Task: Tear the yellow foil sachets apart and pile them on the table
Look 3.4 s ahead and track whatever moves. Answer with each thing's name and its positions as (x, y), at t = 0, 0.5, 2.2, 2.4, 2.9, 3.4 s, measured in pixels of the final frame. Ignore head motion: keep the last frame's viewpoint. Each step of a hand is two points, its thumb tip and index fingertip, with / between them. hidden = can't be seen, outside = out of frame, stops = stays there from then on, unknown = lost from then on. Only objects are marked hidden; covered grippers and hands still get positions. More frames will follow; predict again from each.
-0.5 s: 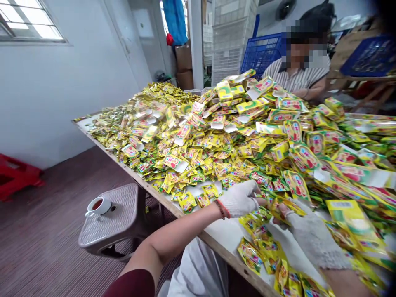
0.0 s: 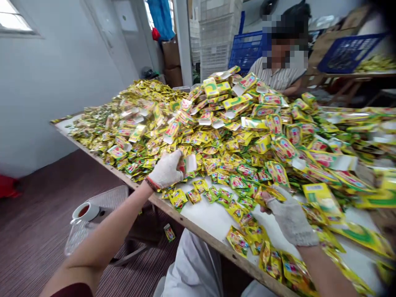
yellow printed carton with white flap: (185, 165) (256, 199) (320, 190) hidden hidden hidden
yellow-green foil sachet: hidden hidden hidden (286, 204) (275, 202) (269, 202)
left hand: (182, 171)/(183, 159) (249, 202)/(255, 189) (257, 198)/(252, 199) (252, 201)/(248, 194) (252, 184)/(246, 179) (250, 182)/(245, 180)

